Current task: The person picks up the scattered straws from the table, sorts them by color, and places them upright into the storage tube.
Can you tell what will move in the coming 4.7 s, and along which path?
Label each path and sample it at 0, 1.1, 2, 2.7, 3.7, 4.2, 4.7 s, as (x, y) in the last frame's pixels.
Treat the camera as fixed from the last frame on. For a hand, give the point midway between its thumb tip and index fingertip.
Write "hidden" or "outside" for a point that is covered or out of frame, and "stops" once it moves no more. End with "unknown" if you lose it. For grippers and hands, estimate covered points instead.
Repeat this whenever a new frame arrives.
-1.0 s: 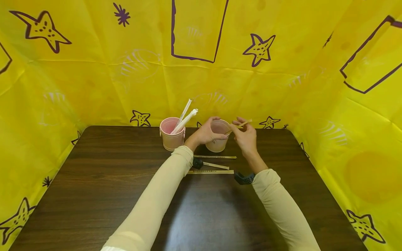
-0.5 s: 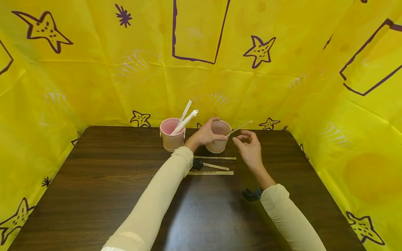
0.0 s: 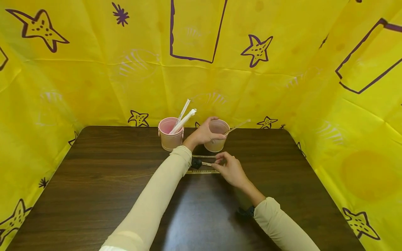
brown paper-wrapped straw: (207, 172) (203, 186) (225, 165) (254, 130) (234, 121) (228, 124) (228, 125)
right hand: (211, 163) (201, 189) (228, 172) (247, 132) (229, 120) (223, 122) (227, 127)

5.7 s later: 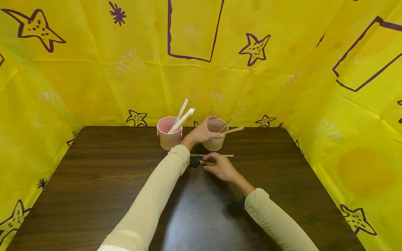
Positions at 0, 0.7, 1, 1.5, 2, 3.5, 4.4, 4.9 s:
brown paper-wrapped straw: (207, 162) (203, 172) (202, 179) (211, 180) (224, 161) (242, 123) (235, 125) (230, 128)
right hand: (201, 165) (197, 175) (199, 181) (211, 182) (225, 166) (235, 122) (233, 115) (242, 123)

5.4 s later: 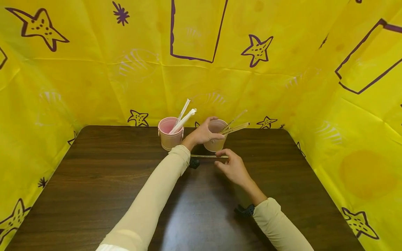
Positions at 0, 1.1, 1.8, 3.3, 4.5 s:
brown paper-wrapped straw: (212, 156) (214, 161) (210, 178) (231, 141) (222, 115)
right hand: (214, 159) (198, 169) (202, 183) (230, 138) (221, 113)

